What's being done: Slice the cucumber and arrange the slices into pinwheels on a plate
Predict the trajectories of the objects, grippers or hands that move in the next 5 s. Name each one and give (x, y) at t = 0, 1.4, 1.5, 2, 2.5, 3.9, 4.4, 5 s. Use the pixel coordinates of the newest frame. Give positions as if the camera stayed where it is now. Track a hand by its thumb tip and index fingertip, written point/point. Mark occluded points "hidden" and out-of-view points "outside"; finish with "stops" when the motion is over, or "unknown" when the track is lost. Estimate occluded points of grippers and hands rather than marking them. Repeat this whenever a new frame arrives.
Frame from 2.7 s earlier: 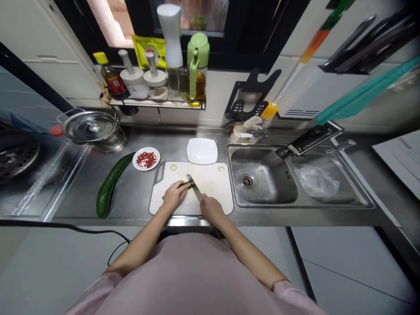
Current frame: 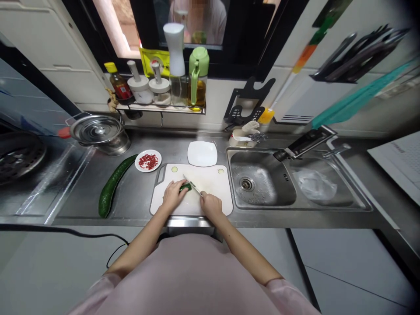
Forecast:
kitchen knife with black handle: (196, 189) (209, 194) (211, 194) (212, 192) (211, 192) (196, 190) stops
left hand: (185, 187)/(186, 181) (176, 171)/(176, 170) (174, 170)/(175, 169) (175, 168)/(176, 168) (174, 168)/(174, 169) (185, 192)/(188, 186) stops
right hand: (203, 196)/(202, 195) (216, 203)/(213, 192) (218, 202)/(215, 192) (219, 201)/(216, 192) (218, 200)/(216, 191) (202, 198)/(202, 199) (201, 199)/(201, 200) (202, 202)/(201, 203)

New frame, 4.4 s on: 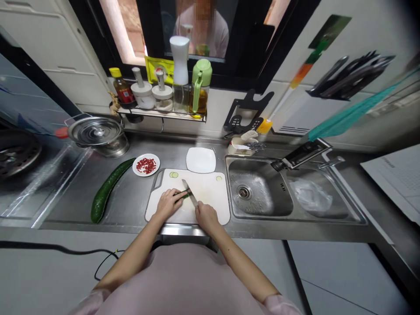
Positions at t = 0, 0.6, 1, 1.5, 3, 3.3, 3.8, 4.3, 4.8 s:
kitchen knife with black handle: (193, 198) (193, 200) (195, 204) (193, 202) (191, 199) (196, 196) (206, 198) (207, 202) (210, 201)
thin cucumber slice: hidden hidden hidden hidden hidden hidden (196, 189) (193, 193) (174, 176)
left hand: (182, 199)/(187, 193) (182, 198)/(187, 193) (182, 198)/(187, 193) (182, 198)/(187, 192) (182, 197)/(186, 192) (181, 198)/(184, 190) (178, 197)/(179, 189) (193, 193)/(193, 189) (177, 177)/(177, 176)
right hand: (198, 207)/(198, 208) (199, 210)/(198, 211) (201, 214)/(200, 215) (199, 211)/(197, 211) (196, 208)/(195, 208) (201, 206)/(200, 206) (212, 207)/(211, 194) (211, 210)/(209, 196) (218, 210)/(216, 197)

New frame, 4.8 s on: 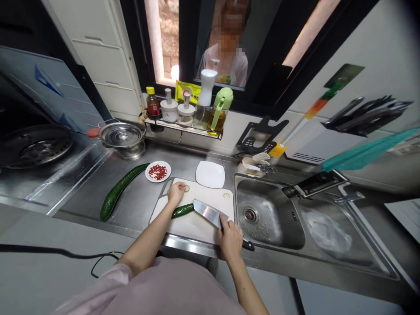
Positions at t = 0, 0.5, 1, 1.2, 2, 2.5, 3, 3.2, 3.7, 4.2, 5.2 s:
kitchen knife with black handle: (215, 218) (217, 216) (213, 214) (213, 214) (206, 208) (198, 211) (199, 214) (199, 218) (198, 215) (197, 213) (194, 209)
left hand: (185, 188)/(185, 187) (183, 185)/(184, 182) (184, 185)/(183, 185) (184, 184)/(184, 186) (188, 206)/(191, 204) (190, 210)/(192, 208) stops
right hand: (222, 229)/(222, 215) (224, 228)/(224, 215) (220, 225)/(220, 213) (220, 226)/(220, 214) (209, 217)/(209, 214) (203, 222)/(202, 222) (204, 226)/(202, 226) (205, 229)/(203, 229) (204, 228)/(202, 227) (203, 225)/(200, 224) (199, 222)/(196, 220)

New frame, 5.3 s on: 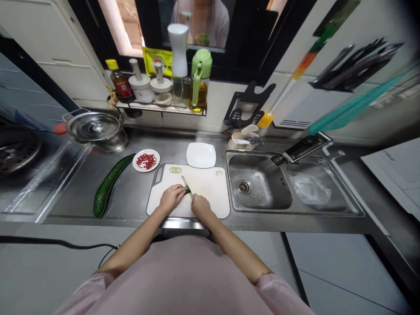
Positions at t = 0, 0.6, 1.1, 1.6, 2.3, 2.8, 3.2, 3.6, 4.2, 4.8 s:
kitchen knife with black handle: (189, 191) (189, 190) (192, 190) (198, 186) (204, 194) (210, 194) (209, 191) (209, 190) (206, 189) (195, 186)
thin cucumber slice: hidden hidden hidden (194, 181) (194, 188) (177, 168) (176, 167) (175, 168) stops
left hand: (185, 191)/(188, 189) (185, 192)/(188, 189) (185, 191)/(187, 189) (172, 181)/(174, 180) (191, 185)/(192, 184) (177, 170)/(179, 167) (177, 169)/(179, 167) (179, 169)/(179, 169) (175, 180)/(177, 178) (182, 191)/(186, 188)
right hand: (196, 201)/(193, 200) (196, 201)/(194, 200) (197, 198)/(197, 198) (206, 195)/(205, 185) (210, 201)/(207, 189) (219, 202)/(216, 191) (217, 200)/(216, 190) (217, 198)/(215, 189) (213, 194)/(212, 191) (199, 195)/(199, 196)

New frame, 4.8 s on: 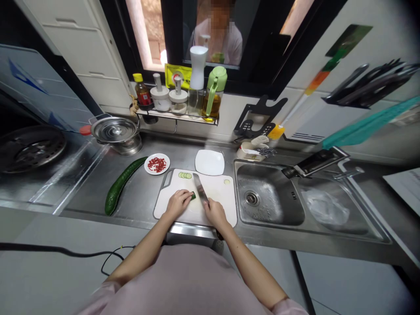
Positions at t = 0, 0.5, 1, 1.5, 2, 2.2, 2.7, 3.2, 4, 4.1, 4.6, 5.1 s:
kitchen knife with black handle: (202, 192) (199, 196) (200, 198) (202, 205) (201, 204) (200, 203) (199, 202) (198, 200) (202, 199) (204, 197) (212, 198) (216, 203)
left hand: (190, 197)/(193, 194) (191, 198)/(195, 195) (192, 198)/(195, 196) (192, 197)/(195, 196) (192, 197)/(195, 196) (192, 197)/(195, 195) (192, 197)/(195, 195) (192, 197)/(195, 195) (191, 198)/(194, 195) (191, 198)/(194, 194) (190, 187)/(191, 183) (204, 193)/(204, 190)
right hand: (206, 202)/(206, 203) (205, 206)/(204, 206) (206, 209)/(204, 209) (208, 216)/(206, 216) (207, 215)/(205, 214) (207, 213)/(204, 213) (205, 212)/(203, 212) (203, 211)/(201, 211) (206, 209)/(205, 209) (209, 208)/(208, 207) (220, 208)/(219, 195) (223, 211)/(221, 198)

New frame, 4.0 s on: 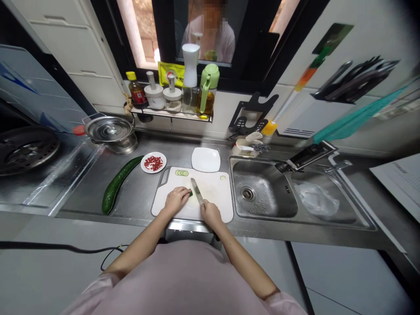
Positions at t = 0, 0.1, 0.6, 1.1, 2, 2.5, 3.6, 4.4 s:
kitchen knife with black handle: (199, 194) (201, 193) (209, 193) (213, 198) (217, 196) (215, 195) (208, 188) (198, 193)
thin cucumber slice: hidden hidden (199, 184) (201, 188) (185, 171) (183, 171) (177, 172) (177, 172)
left hand: (188, 194)/(191, 191) (188, 194)/(191, 191) (186, 183)/(187, 179) (200, 188)/(201, 186) (184, 173)/(187, 172) (186, 172)/(186, 172) (188, 191)/(190, 190) (189, 192)/(191, 191)
right hand: (203, 204)/(203, 205) (206, 203)/(205, 202) (216, 202)/(215, 190) (219, 205)/(217, 192) (226, 205)/(224, 194) (224, 204)/(223, 194) (209, 194)/(207, 198) (203, 202)/(203, 202)

